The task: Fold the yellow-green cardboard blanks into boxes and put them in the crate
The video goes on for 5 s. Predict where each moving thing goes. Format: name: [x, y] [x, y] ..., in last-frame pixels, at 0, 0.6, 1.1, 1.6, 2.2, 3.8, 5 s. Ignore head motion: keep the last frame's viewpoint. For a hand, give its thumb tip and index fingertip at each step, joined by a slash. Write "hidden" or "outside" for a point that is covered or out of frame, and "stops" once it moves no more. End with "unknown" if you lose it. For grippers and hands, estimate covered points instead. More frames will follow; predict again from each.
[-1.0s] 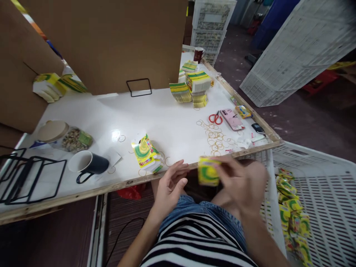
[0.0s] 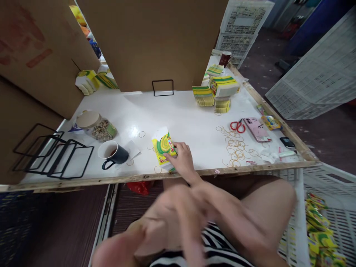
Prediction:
yellow-green cardboard box blank: [165, 145] [184, 166] [192, 180] [193, 179] [193, 177] [205, 186] [206, 183]
right hand: [165, 151]/[170, 144] [194, 163]/[194, 160] [200, 176]/[194, 163] [199, 176]/[194, 170] [199, 175]/[197, 172] [211, 172]/[213, 155] [212, 172]/[208, 169]

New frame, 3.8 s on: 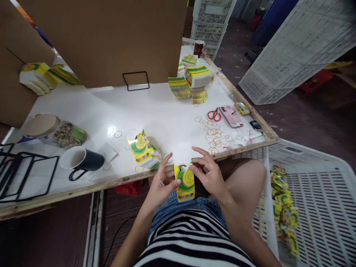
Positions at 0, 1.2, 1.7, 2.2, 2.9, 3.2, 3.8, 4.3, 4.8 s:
yellow-green cardboard box blank: hidden hidden hidden [141, 145] [176, 176] [176, 175] [179, 179] [180, 181] [190, 189]
left hand: [180, 181]/[172, 156] [184, 178]/[179, 163] [188, 175]/[189, 168] [146, 162]/[145, 153] [171, 176]/[180, 165] [165, 172]/[183, 168] [177, 182]/[186, 173] [180, 173]/[181, 170] [188, 190]/[184, 178]
right hand: [189, 166]/[190, 150] [190, 166]/[187, 163] [197, 171]/[197, 173] [221, 156]/[220, 153] [184, 174]/[188, 171] [184, 172]/[188, 171] [187, 176]/[182, 174] [186, 171]/[188, 178] [194, 174]/[193, 179]

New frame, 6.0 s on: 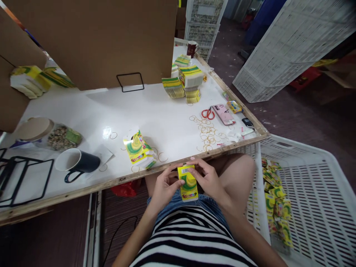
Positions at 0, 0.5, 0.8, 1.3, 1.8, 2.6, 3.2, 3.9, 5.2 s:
yellow-green cardboard box blank: [188, 182] [301, 168] hidden hidden hidden hidden hidden hidden hidden
yellow-green cardboard box blank: hidden [136, 147] [138, 146] [168, 153] [169, 173] [176, 185] [177, 178] [187, 189] [184, 179]
left hand: [186, 182]/[183, 166] [142, 163]/[138, 152] [144, 162]/[140, 152] [164, 181]/[173, 178] [167, 181]/[172, 171] [172, 182]/[181, 172] [176, 175]/[179, 167] [184, 190]/[179, 176] [183, 180]/[182, 165]
right hand: [188, 169]/[186, 167] [247, 154]/[255, 147] [173, 163]/[170, 165] [178, 159]/[173, 163] [178, 172]/[178, 172] [182, 176]/[177, 168] [182, 172]/[181, 166] [188, 172]/[187, 176] [191, 173]/[184, 168]

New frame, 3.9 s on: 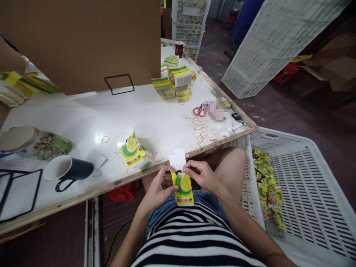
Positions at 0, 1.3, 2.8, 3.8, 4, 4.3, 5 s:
yellow-green cardboard box blank: [182, 185] [180, 176] [288, 166] hidden hidden hidden hidden
yellow-green cardboard box blank: hidden hidden [132, 148] [130, 148] [130, 149] [148, 142] [168, 142]
stack of yellow-green cardboard blanks: [134, 152] [134, 152] [134, 152] [134, 152] [134, 152] [148, 147] [156, 140]
left hand: [180, 186]/[175, 174] [179, 178]/[177, 163] [140, 165]/[136, 155] [123, 161]/[129, 159] [121, 153]/[114, 145] [146, 146]/[135, 137] [150, 149]/[148, 138]
right hand: [183, 169]/[183, 173] [186, 169]/[179, 166] [244, 151]/[242, 141] [158, 160]/[157, 162] [152, 162]/[152, 162] [169, 156]/[167, 158] [175, 145]/[175, 143]

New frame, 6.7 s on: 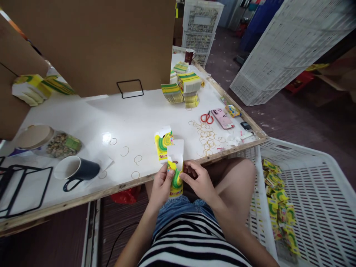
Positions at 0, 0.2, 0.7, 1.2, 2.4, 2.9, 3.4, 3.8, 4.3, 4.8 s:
yellow-green cardboard box blank: [176, 175] [179, 175] [185, 184] [186, 181] [195, 179] hidden hidden hidden hidden hidden
yellow-green cardboard box blank: hidden hidden hidden hidden hidden [165, 143] [170, 143] [177, 162] [181, 165] [189, 179]
left hand: [176, 170]/[178, 162] [178, 171]/[177, 162] [182, 186]/[180, 169] [183, 181]/[179, 163] [191, 179]/[189, 163] [166, 160]/[169, 153] [167, 159]/[163, 147] [177, 172]/[183, 162] [178, 165]/[181, 163] [187, 182]/[184, 163]
right hand: [181, 171]/[181, 170] [183, 168]/[186, 174] [189, 173]/[185, 172] [195, 166]/[188, 165] [202, 166]/[200, 164] [211, 157]/[208, 157] [180, 151]/[180, 149] [184, 167]/[183, 161] [185, 167]/[186, 167] [195, 171]/[191, 162]

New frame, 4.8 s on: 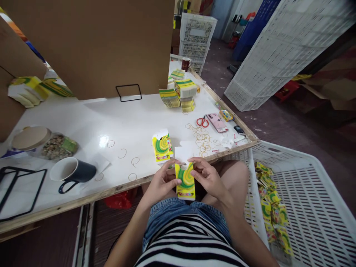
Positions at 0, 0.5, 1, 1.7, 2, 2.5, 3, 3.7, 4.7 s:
yellow-green cardboard box blank: [185, 179] [188, 177] [190, 179] [269, 165] hidden hidden hidden hidden hidden
yellow-green cardboard box blank: hidden hidden hidden [162, 144] [163, 145] [166, 143] [171, 165] [181, 180] [179, 180]
left hand: [183, 181]/[181, 164] [187, 179]/[185, 164] [190, 180]/[188, 163] [173, 164]/[170, 149] [165, 160]/[167, 156] [165, 161]/[162, 149] [170, 174]/[179, 162] [177, 175]/[185, 173] [182, 174]/[187, 167]
right hand: [191, 171]/[188, 163] [200, 165]/[194, 164] [190, 174]/[189, 163] [248, 157]/[255, 152] [194, 154]/[192, 152] [175, 151]/[174, 146] [178, 168]/[178, 165] [189, 170]/[186, 159] [188, 176]/[186, 169]

